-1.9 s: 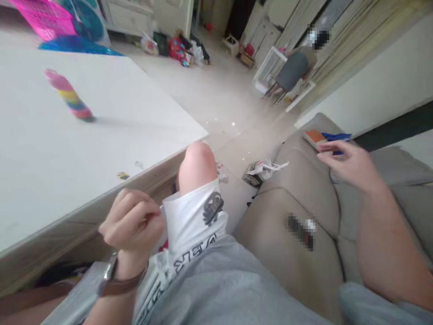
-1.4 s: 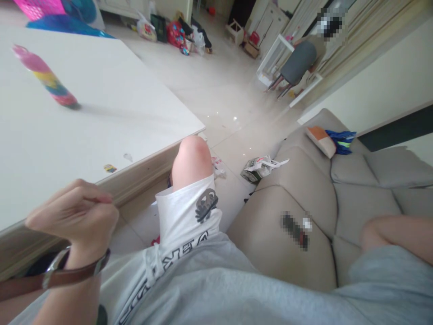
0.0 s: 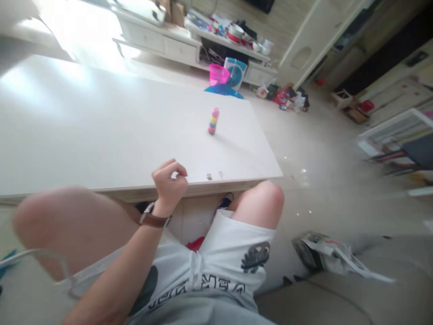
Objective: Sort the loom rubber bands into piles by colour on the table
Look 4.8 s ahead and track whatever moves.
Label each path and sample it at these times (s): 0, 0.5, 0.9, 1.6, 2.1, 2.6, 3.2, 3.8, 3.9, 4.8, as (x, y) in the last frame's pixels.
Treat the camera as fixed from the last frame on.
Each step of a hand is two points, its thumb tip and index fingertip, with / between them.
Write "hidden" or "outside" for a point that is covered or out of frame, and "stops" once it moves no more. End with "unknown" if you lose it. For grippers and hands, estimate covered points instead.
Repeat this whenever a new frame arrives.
clear loom band tube with black base: (213, 124) (213, 124) (212, 127) (185, 133) (182, 139) (181, 140) (171, 134) (160, 122) (162, 123) (189, 122)
pink tube cap: (216, 112) (216, 112) (215, 117) (194, 123) (193, 130) (193, 133) (190, 125) (201, 140) (200, 142) (197, 143)
bunch of yellow and blue loom bands: (213, 125) (213, 125) (211, 128) (185, 133) (182, 139) (181, 141) (176, 133) (168, 126) (169, 128) (184, 126)
left hand: (179, 177)/(186, 179) (168, 123)/(178, 127) (165, 136)/(172, 139) (182, 141)/(183, 139) (177, 147)/(177, 144) (175, 145)/(177, 145) (166, 124)/(173, 138) (164, 127)/(155, 114) (166, 128)/(159, 114) (173, 134)/(171, 131)

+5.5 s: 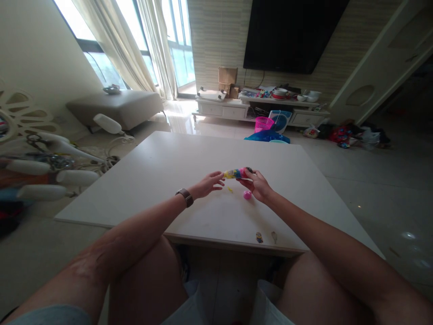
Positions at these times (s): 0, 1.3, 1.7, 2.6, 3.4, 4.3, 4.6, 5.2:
bunch of yellow and blue loom bands: (232, 174) (231, 174) (232, 177) (231, 176) (231, 177) (226, 180) (226, 182) (222, 182)

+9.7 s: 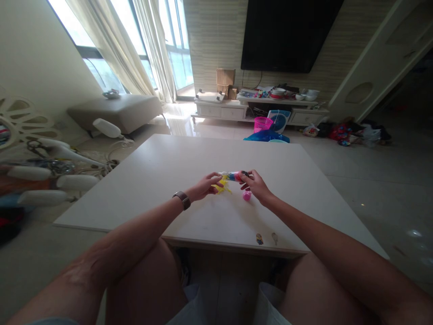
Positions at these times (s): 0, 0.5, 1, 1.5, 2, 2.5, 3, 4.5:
left hand: (223, 178)/(222, 177) (223, 175)/(223, 178) (224, 179)/(222, 177) (221, 176)/(226, 180) (223, 182)/(228, 184) (225, 177)/(228, 176) (229, 181)/(232, 180) (220, 183)/(216, 186)

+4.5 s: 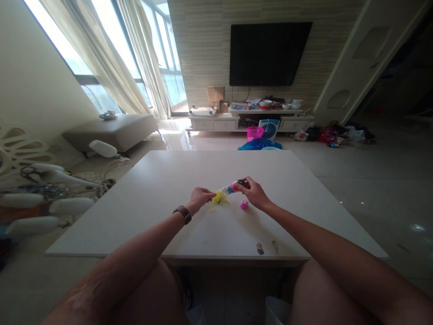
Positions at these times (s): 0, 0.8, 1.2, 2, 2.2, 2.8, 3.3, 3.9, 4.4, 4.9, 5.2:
clear loom band tube with black base: (234, 187) (234, 187) (234, 187) (221, 188) (222, 186) (221, 186) (222, 185) (233, 183) (231, 187) (234, 185) (230, 188)
left hand: (217, 195)/(214, 197) (215, 199)/(212, 200) (215, 198)/(209, 196) (225, 194)/(224, 191) (225, 194)/(224, 189) (224, 194)/(224, 188) (225, 192)/(224, 188) (217, 194)/(220, 176) (212, 193)/(218, 182) stops
right hand: (236, 185)/(240, 185) (235, 188)/(235, 180) (235, 189)/(234, 180) (231, 197)/(224, 174) (234, 194)/(228, 170) (235, 196)/(222, 175) (234, 194)/(220, 176) (231, 186)/(232, 175) (231, 188)/(231, 176) (233, 188)/(231, 176) (229, 189)/(227, 178)

